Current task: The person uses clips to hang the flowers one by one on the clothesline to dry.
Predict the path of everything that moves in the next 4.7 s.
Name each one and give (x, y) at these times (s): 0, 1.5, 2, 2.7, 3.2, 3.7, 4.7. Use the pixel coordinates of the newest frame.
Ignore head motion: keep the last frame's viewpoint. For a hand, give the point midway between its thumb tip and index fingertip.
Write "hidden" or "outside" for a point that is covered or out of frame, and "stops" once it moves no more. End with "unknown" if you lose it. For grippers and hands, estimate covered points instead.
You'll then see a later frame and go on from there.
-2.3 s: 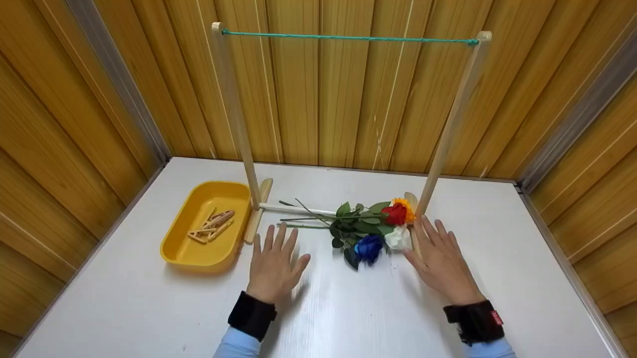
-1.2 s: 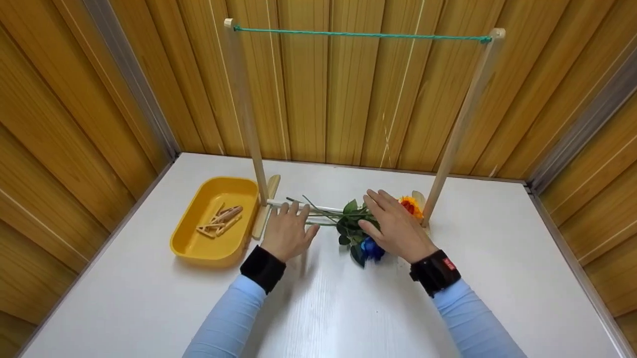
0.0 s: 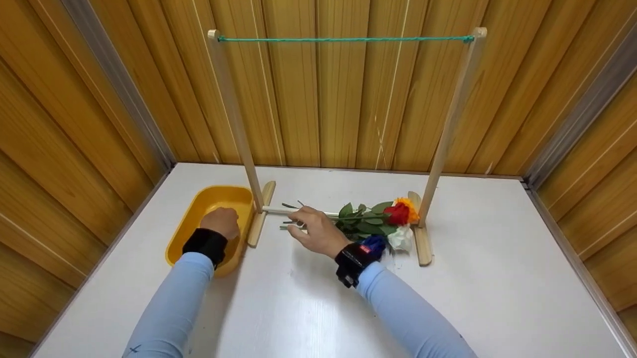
wooden clothespin: hidden hidden hidden hidden (287, 212) (315, 222) (327, 237)
left hand: (238, 229) (238, 227) (239, 220) (258, 207) (295, 212) (318, 224) (332, 241)
right hand: (292, 226) (289, 232) (293, 230) (306, 222) (316, 217) (329, 223) (341, 241)

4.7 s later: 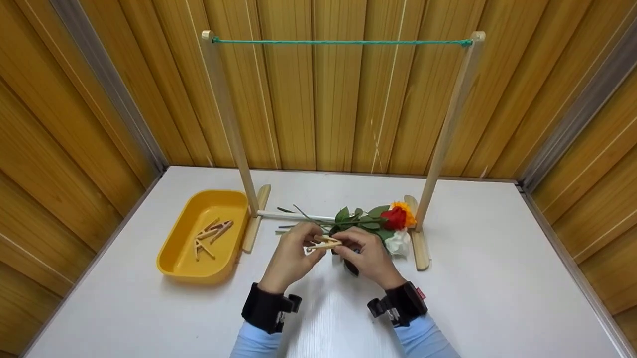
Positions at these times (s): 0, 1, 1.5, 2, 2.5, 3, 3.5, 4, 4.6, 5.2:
red rose: (365, 220) (365, 220) (365, 220) (365, 219) (369, 214) (372, 206) (380, 216) (389, 233) (392, 231) (380, 229)
wooden clothespin: (323, 243) (313, 243) (310, 240) (309, 240) (307, 240) (305, 238) (305, 237) (305, 238) (306, 237) (298, 228)
left hand: (330, 247) (316, 248) (313, 246) (312, 245) (310, 244) (310, 244) (309, 244) (309, 243) (311, 242) (305, 232)
right hand: (338, 246) (343, 245) (358, 223) (362, 223) (364, 214) (368, 207) (374, 219) (379, 236) (385, 236) (383, 228)

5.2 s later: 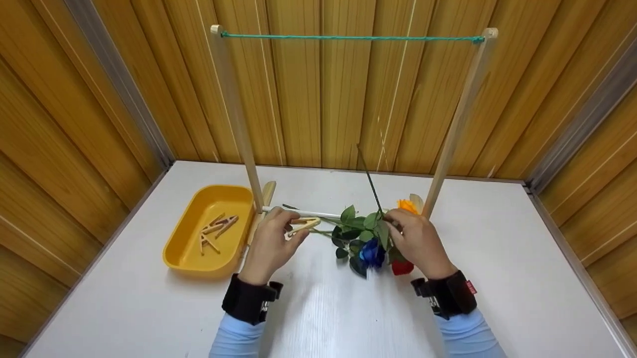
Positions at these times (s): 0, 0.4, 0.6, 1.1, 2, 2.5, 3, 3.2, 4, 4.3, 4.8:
red rose: (385, 227) (377, 225) (373, 228) (377, 243) (378, 283) (378, 286) (373, 286) (373, 286) (372, 287) (371, 290) (354, 273)
wooden clothespin: (304, 225) (297, 216) (294, 213) (283, 215) (285, 218) (289, 220) (293, 221) (293, 221) (293, 222) (292, 222) (274, 210)
left hand: (310, 228) (303, 220) (300, 217) (288, 219) (291, 222) (295, 224) (299, 225) (299, 225) (298, 225) (298, 224) (280, 212)
right hand: (388, 226) (379, 225) (376, 227) (378, 247) (372, 284) (363, 280) (340, 291) (342, 295) (334, 296) (333, 280) (335, 242)

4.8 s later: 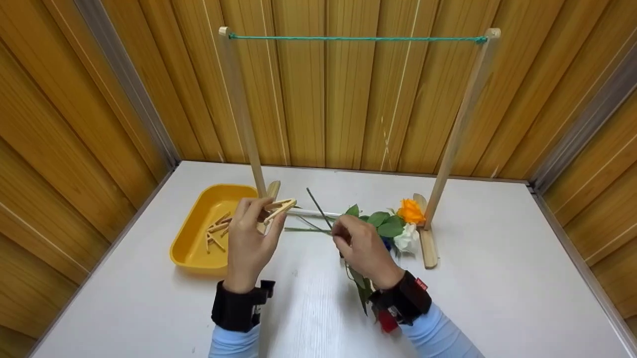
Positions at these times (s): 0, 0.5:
red rose: (358, 271) (340, 245)
wooden clothespin: (280, 208) (275, 190)
left hand: (285, 210) (279, 190)
right hand: (340, 240) (334, 204)

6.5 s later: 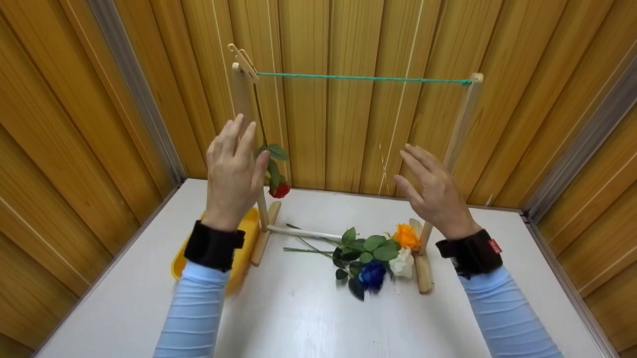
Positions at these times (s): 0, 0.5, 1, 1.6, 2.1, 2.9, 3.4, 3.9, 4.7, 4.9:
wooden clothespin: hidden (214, 259) (214, 259) (214, 259) (214, 259) hidden hidden (214, 257) (250, 240) (275, 243)
left hand: (266, 141) (282, 200) (294, 229) (303, 239) (287, 240) (239, 253) (229, 265) (227, 263) (252, 246) (275, 249)
right hand: (404, 169) (410, 220) (406, 244) (384, 254) (340, 255) (305, 250) (295, 250) (296, 250) (307, 249) (315, 251)

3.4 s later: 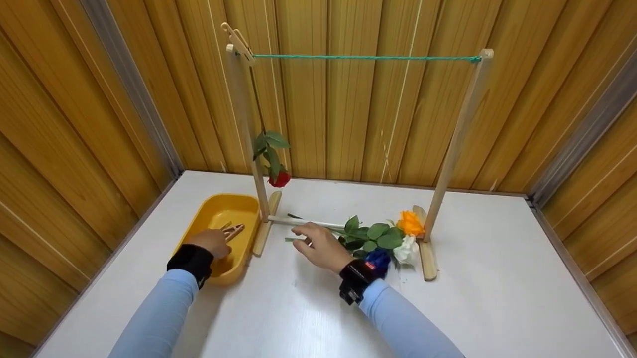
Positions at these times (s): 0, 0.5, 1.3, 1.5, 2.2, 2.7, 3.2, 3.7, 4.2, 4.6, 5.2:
wooden clothespin: hidden (213, 249) (250, 231) (276, 233) (330, 251) (330, 251) (325, 250) (307, 238) (303, 237) stops
blue rose: (359, 253) (359, 253) (359, 253) (359, 253) (359, 253) (359, 253) (359, 253) (359, 253) (354, 258) (354, 261) (365, 264)
left hand: (229, 257) (227, 255) (252, 237) (276, 239) (323, 257) (328, 253) (331, 254) (315, 240) (313, 238) stops
right hand: (297, 240) (298, 240) (309, 239) (317, 241) (336, 258) (340, 257) (336, 259) (361, 250) (357, 261) (364, 265) (369, 265)

